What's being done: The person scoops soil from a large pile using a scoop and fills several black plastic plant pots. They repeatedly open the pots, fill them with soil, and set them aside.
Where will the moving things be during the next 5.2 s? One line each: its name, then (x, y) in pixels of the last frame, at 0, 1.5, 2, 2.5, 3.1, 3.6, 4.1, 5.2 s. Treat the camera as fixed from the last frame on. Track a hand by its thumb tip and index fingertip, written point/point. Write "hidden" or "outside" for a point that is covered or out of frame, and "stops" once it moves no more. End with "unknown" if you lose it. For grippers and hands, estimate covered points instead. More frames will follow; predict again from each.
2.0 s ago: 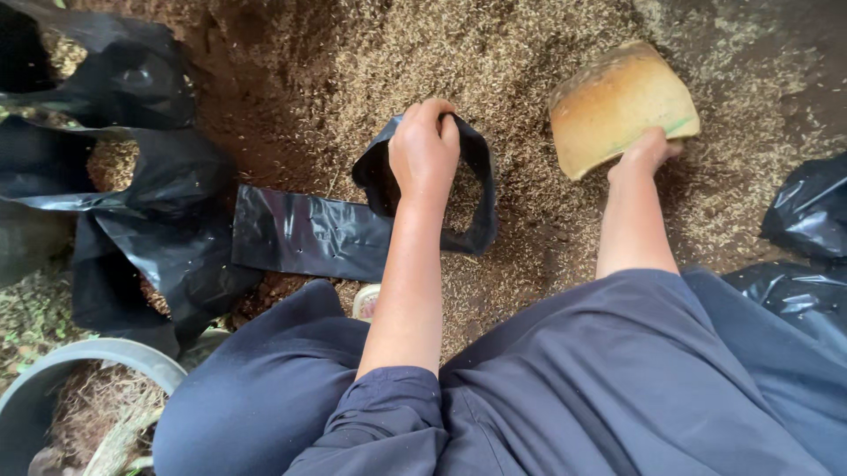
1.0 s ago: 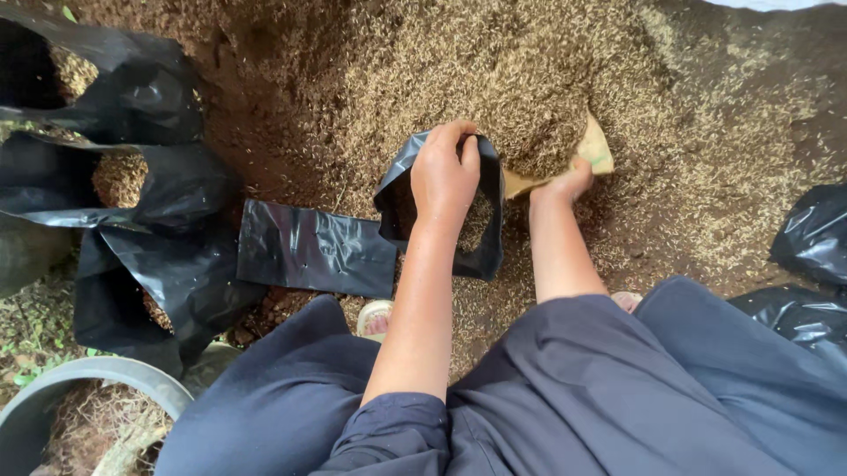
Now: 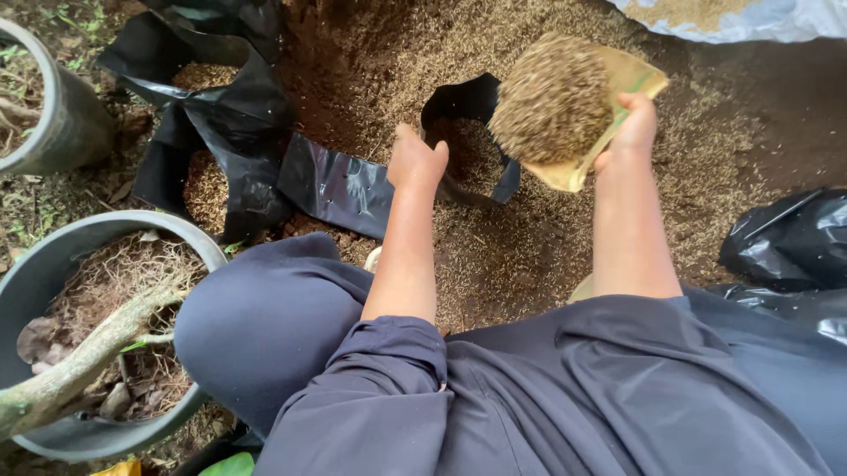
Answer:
yellowish plastic scoop: (585, 114) (591, 211) (578, 206) (612, 126) (551, 87) (595, 159) stops
open black plastic planting bag: (467, 141) (468, 151) (467, 148) (465, 145) (464, 140) (463, 145) (461, 152) (306, 67)
left hand: (441, 144)/(410, 136) (438, 114)/(414, 88) (440, 112)/(418, 86) (431, 115)/(409, 90) (423, 126)/(397, 107) (426, 164)/(417, 170) (423, 151)/(418, 152) (275, 102)/(288, 109)
right hand: (616, 95)/(618, 96) (621, 208)/(637, 210) (603, 209)/(600, 205) (639, 122)/(637, 114) (576, 89)/(612, 59) (580, 166)/(553, 198) (507, 132)/(518, 129) (331, 22)/(332, 19)

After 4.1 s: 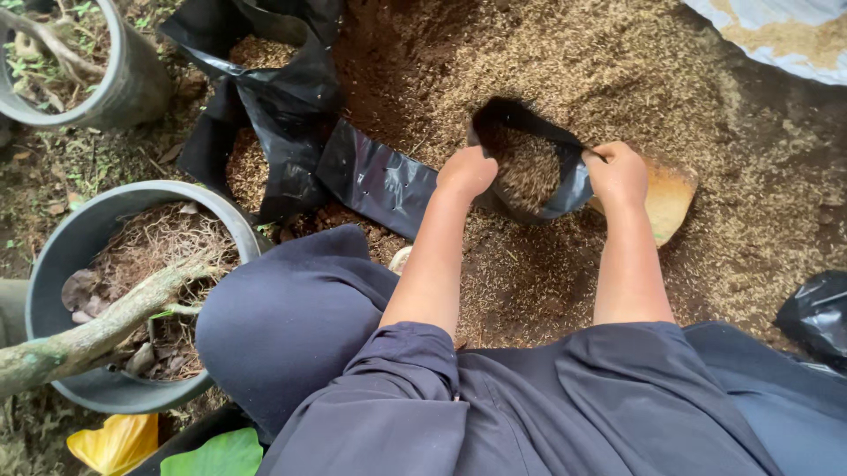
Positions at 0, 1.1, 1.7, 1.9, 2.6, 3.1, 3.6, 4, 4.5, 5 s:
open black plastic planting bag: (527, 161) (384, 51) (404, 34) stops
black plastic planting bag: hidden hidden hidden (483, 193) (614, 159) (608, 149) (600, 152) (632, 163) (646, 172) (598, 171)
flat black plastic planting bag: (377, 178) (377, 178) (384, 167) (424, 160) (630, 136) (623, 127) (614, 147) (617, 184) (492, 160) (460, 187)
left hand: (490, 156)/(483, 155) (349, 83)/(359, 91) (417, 123)/(407, 131) (473, 149)/(448, 154) (615, 147)/(617, 150) (600, 141)/(604, 139) (603, 149)/(585, 156) (591, 146)/(584, 148) (447, 139)/(443, 141) (594, 146)/(596, 135)
right hand: (584, 150)/(595, 148) (421, 9)/(420, 5) (451, 181)/(453, 167) (491, 178)/(483, 162) (630, 160)/(630, 140) (636, 148)/(623, 132) (613, 153)/(606, 159) (652, 157)/(646, 163) (703, 173)/(692, 169) (642, 150)/(631, 140)

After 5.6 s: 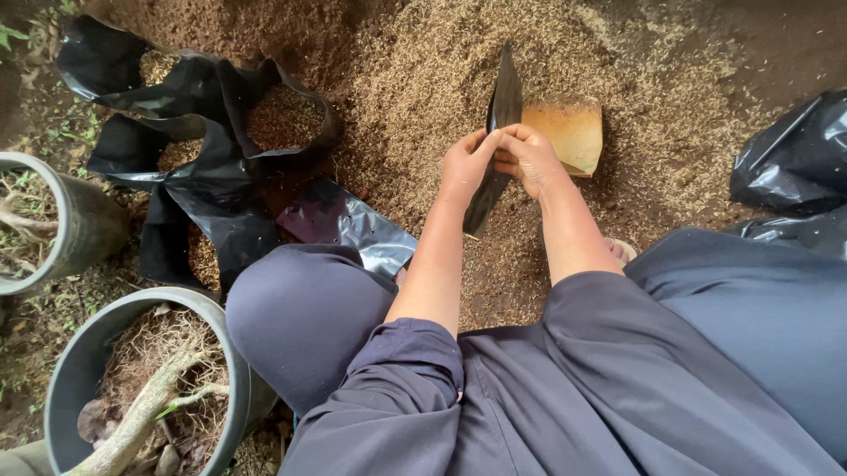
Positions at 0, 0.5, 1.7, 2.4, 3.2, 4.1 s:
black plastic planting bag: (498, 135) (480, 140) (484, 173) (483, 188) (468, 126) (500, 113)
left hand: (493, 135)/(489, 131) (441, 137)/(443, 148) (464, 148)/(453, 144) (453, 134)/(449, 131) (428, 127)/(444, 127) (463, 124)/(465, 126)
right hand: (499, 134)/(497, 135) (512, 133)/(511, 134) (485, 145)/(490, 137) (488, 136)/(493, 131) (475, 152)/(458, 164) (478, 134)/(479, 136)

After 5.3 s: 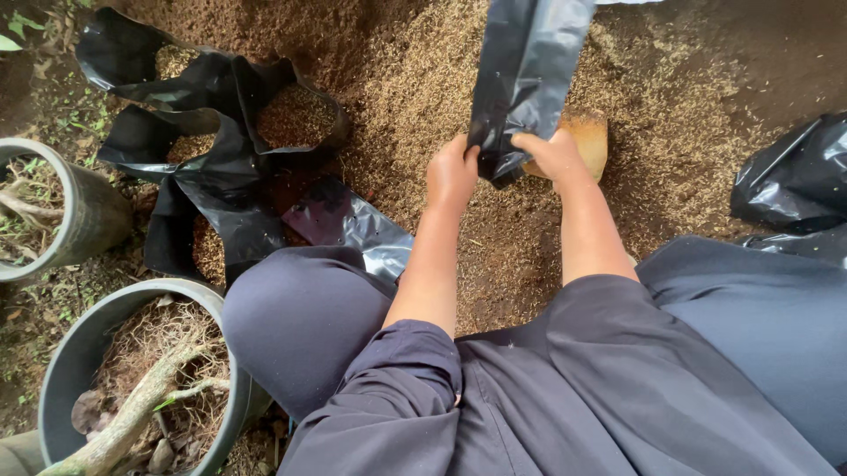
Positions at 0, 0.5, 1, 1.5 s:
black plastic planting bag: (527, 79) (499, 129) (500, 110) (498, 142)
left hand: (475, 151)/(468, 148) (448, 102)/(454, 107) (428, 112)/(433, 117) (459, 121)/(466, 117)
right hand: (522, 141)/(523, 138) (528, 139)/(526, 133) (543, 143)/(536, 138) (511, 141)/(539, 81)

